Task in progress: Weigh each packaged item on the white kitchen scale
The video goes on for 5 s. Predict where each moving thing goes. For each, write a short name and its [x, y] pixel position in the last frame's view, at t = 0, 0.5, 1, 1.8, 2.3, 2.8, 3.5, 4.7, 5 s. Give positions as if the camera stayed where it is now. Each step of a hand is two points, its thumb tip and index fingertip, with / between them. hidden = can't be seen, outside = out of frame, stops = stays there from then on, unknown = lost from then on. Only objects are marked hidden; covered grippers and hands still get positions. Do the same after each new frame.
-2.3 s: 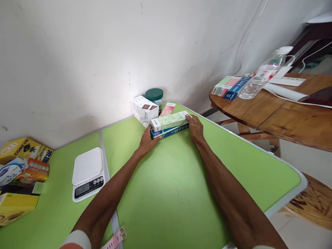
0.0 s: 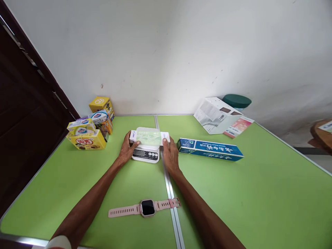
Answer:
light green and white carton: [149, 138] [149, 136] [147, 135] [147, 135] [147, 135] [147, 135] [147, 135] [85, 160] [85, 155]
right hand: [165, 138]/[162, 135] [165, 133]/[161, 131] [166, 135]/[163, 131] [170, 136]/[161, 135] [170, 136]/[161, 135] [170, 136]/[160, 135] [169, 136]/[161, 131] [99, 156]/[98, 152] [93, 157]/[100, 150]

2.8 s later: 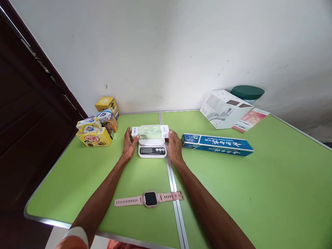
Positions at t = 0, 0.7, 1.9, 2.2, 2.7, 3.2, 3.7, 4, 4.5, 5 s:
light green and white carton: [150, 131] [150, 131] [93, 155] [93, 151] stops
blue toothpaste box: [217, 145] [217, 145] [217, 145] [217, 145] [217, 145] [217, 145] [216, 143] [215, 141] [154, 130] [154, 132]
left hand: [138, 134]/[130, 127] [141, 136]/[132, 126] [83, 160]/[77, 151] [84, 156]/[80, 148] [105, 156]/[95, 143] [150, 138]/[139, 124] [193, 149]/[189, 130] [190, 145]/[189, 129] [137, 138]/[135, 125] [128, 131]/[125, 126]
right hand: [172, 131]/[164, 131] [171, 131]/[165, 128] [104, 151]/[104, 148] [100, 153]/[106, 147] [133, 150]/[134, 136] [178, 137]/[181, 127] [248, 141]/[247, 142] [248, 138]/[245, 140] [175, 128]/[176, 123] [183, 132]/[179, 128]

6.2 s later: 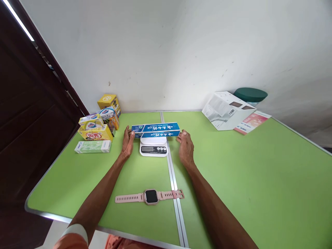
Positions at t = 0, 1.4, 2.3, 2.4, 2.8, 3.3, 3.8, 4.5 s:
blue toothpaste box: [156, 130] [156, 130] [158, 131] [158, 132] [135, 134] [95, 144] [92, 143] [92, 143]
left hand: [132, 130]/[129, 125] [136, 132]/[130, 125] [137, 130]/[135, 125] [137, 129]/[135, 125] [102, 140]/[105, 131] [66, 143]/[73, 140] [66, 143]/[59, 138] [223, 143]/[207, 127]
right hand: [185, 131]/[179, 130] [184, 131]/[178, 130] [179, 134]/[177, 127] [178, 134]/[177, 127] [158, 135]/[157, 125] [105, 147]/[108, 139] [109, 149]/[113, 139] [255, 141]/[255, 138]

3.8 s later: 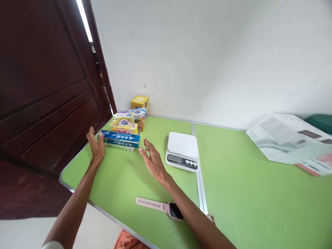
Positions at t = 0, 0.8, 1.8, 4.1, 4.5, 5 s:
large white product box: [288, 139] [288, 139] [290, 149] [190, 133] stops
left hand: [101, 132]/[94, 126] [282, 177]/[257, 152] [292, 140]/[258, 135] [179, 140]/[172, 132] [178, 140]/[173, 134] [178, 140]/[173, 134]
right hand: [139, 148]/[141, 138] outside [290, 157]/[318, 156] [212, 146]/[199, 139] [212, 145]/[198, 139] [213, 145]/[198, 142]

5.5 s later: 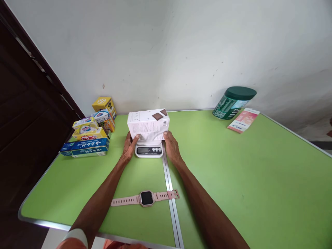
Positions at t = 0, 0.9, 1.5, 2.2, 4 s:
large white product box: [148, 125] [150, 124] [78, 165] [74, 160] [74, 160]
pink and white carton: [244, 120] [244, 120] [244, 120] [244, 120] [217, 145]
left hand: [138, 134]/[138, 129] [141, 134]/[136, 123] [74, 176]/[74, 166] [109, 162]/[96, 145] [208, 154]/[200, 143]
right hand: [165, 131]/[158, 130] [161, 129]/[161, 127] [94, 168]/[95, 157] [123, 161]/[119, 150] [233, 142]/[229, 145]

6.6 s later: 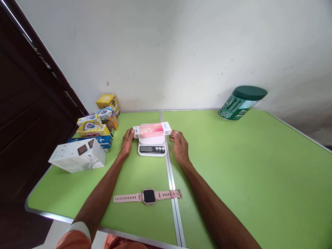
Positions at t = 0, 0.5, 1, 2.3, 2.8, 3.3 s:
pink and white carton: [152, 129] [152, 130] [155, 131] [67, 149] [72, 143] [84, 140]
right hand: [176, 131]/[169, 136] [176, 132]/[169, 129] [171, 134]/[169, 129] [88, 160]/[94, 137] [91, 158]/[98, 132] [181, 137]/[190, 126]

